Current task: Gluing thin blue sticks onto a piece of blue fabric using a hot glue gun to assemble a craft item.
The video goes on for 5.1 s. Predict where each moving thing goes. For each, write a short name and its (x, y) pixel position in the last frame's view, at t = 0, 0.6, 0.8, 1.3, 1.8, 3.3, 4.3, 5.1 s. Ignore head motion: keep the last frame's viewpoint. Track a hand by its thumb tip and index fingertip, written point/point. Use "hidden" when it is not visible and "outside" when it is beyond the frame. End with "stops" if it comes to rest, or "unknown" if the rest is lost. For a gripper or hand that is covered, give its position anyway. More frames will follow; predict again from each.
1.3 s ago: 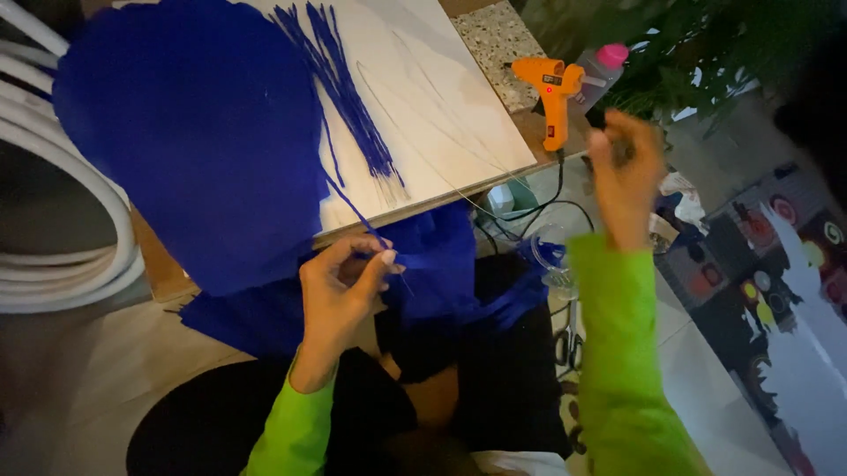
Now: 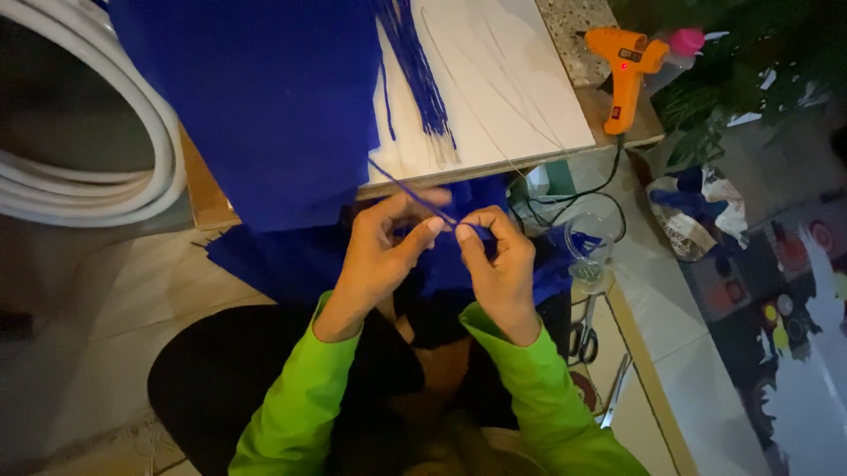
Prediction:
orange hot glue gun: (627, 63) (627, 63) (627, 63) (689, 87) (549, 271) (547, 277) (596, 255) (667, 66)
left hand: (442, 220)/(446, 211) (436, 222)/(437, 228) (421, 213)/(423, 205) (420, 201)/(419, 204) (428, 211)/(434, 208) (435, 214)/(439, 216) (433, 213)/(434, 208) (428, 223)/(430, 226)
right hand: (463, 231)/(462, 233) (462, 230)/(461, 228) (671, 133)/(680, 117) (650, 116)/(679, 90) (517, 289)/(535, 314) (525, 296)/(547, 320) (584, 281)/(559, 257) (644, 83)/(644, 88)

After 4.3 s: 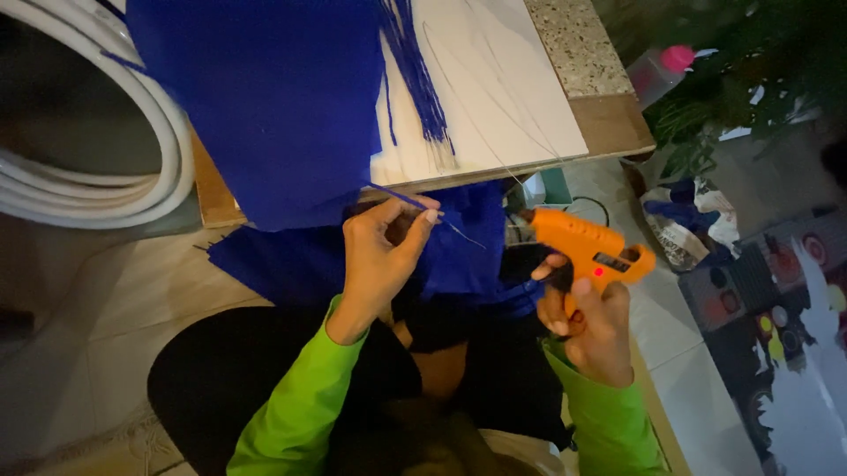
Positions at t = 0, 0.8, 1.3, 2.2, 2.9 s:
orange hot glue gun: (593, 255) (662, 73) (611, 64) (622, 70) (622, 70)
thin blue-wrapped wire stick: (426, 209) (422, 217) (423, 217) (385, 283) (437, 231)
left hand: (434, 214)/(436, 209) (430, 223)/(431, 227) (428, 225)/(433, 221) (391, 279)/(390, 273) (450, 248)/(450, 253)
right hand: (581, 281)/(557, 258) (640, 89)/(641, 94) (597, 88)/(603, 96) (476, 253)/(477, 262) (495, 246)/(447, 239)

